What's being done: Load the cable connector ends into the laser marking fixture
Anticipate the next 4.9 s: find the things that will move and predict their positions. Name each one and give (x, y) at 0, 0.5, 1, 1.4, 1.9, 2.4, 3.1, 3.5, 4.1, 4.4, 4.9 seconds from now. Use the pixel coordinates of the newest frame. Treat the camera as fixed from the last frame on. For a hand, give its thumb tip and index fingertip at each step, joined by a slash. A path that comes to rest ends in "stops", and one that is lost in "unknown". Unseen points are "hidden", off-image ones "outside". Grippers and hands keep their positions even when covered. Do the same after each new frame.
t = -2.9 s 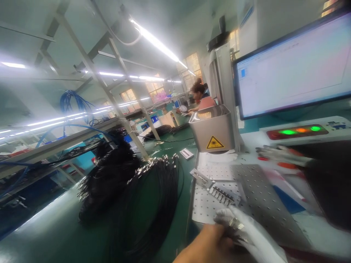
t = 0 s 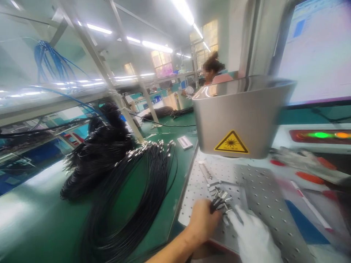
left hand: (217, 214)/(214, 217) (217, 213)/(214, 217) (216, 213)/(216, 220) (217, 211)/(216, 220) (212, 207)/(209, 215) (213, 201)/(208, 205) (213, 205)/(207, 208) (215, 207)/(210, 209) (216, 210)/(209, 209) (213, 210)/(208, 210) (209, 203)/(207, 201)
right hand: (245, 226)/(230, 215) (241, 226)/(228, 214) (239, 212)/(229, 210) (238, 210)/(232, 209) (244, 221)/(229, 210) (241, 220)/(228, 209) (241, 222)/(227, 210) (240, 219)/(228, 209) (242, 221)/(225, 207) (240, 220)/(226, 210) (243, 218)/(225, 208)

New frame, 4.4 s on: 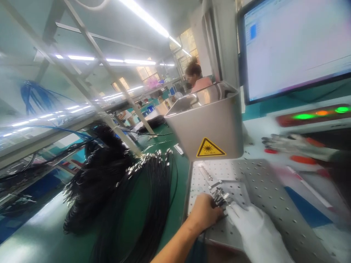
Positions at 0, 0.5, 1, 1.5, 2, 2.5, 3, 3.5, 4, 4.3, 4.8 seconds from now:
bunch of black cables with metal connectors: (219, 200) (217, 201) (216, 203) (217, 203) (215, 201) (216, 199) (216, 201) (215, 200) (212, 201) (214, 199) (215, 201)
left hand: (219, 213)/(214, 215) (215, 207)/(212, 205) (217, 210)/(212, 210) (221, 211)/(213, 209) (221, 212)/(214, 210) (211, 202)/(207, 204) (213, 207)/(210, 208) (218, 208)/(211, 208) (205, 195)/(205, 197) (209, 194)/(207, 200) (210, 198)/(210, 202)
right hand: (247, 218)/(232, 211) (249, 216)/(231, 209) (250, 217)/(232, 209) (247, 217)/(229, 206) (248, 216)/(227, 206) (245, 212)/(226, 203) (246, 218)/(226, 205) (247, 217)/(223, 200) stops

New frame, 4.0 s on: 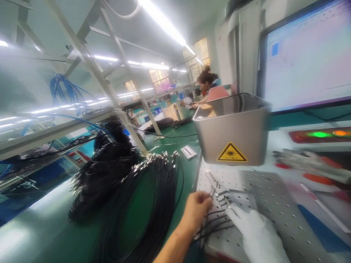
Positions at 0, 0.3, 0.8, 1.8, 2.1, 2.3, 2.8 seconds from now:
left hand: (212, 200)/(211, 203) (215, 200)/(213, 206) (216, 204)/(215, 209) (211, 204)/(214, 207) (208, 202)/(211, 200) (214, 202)/(220, 205) (215, 202)/(220, 205)

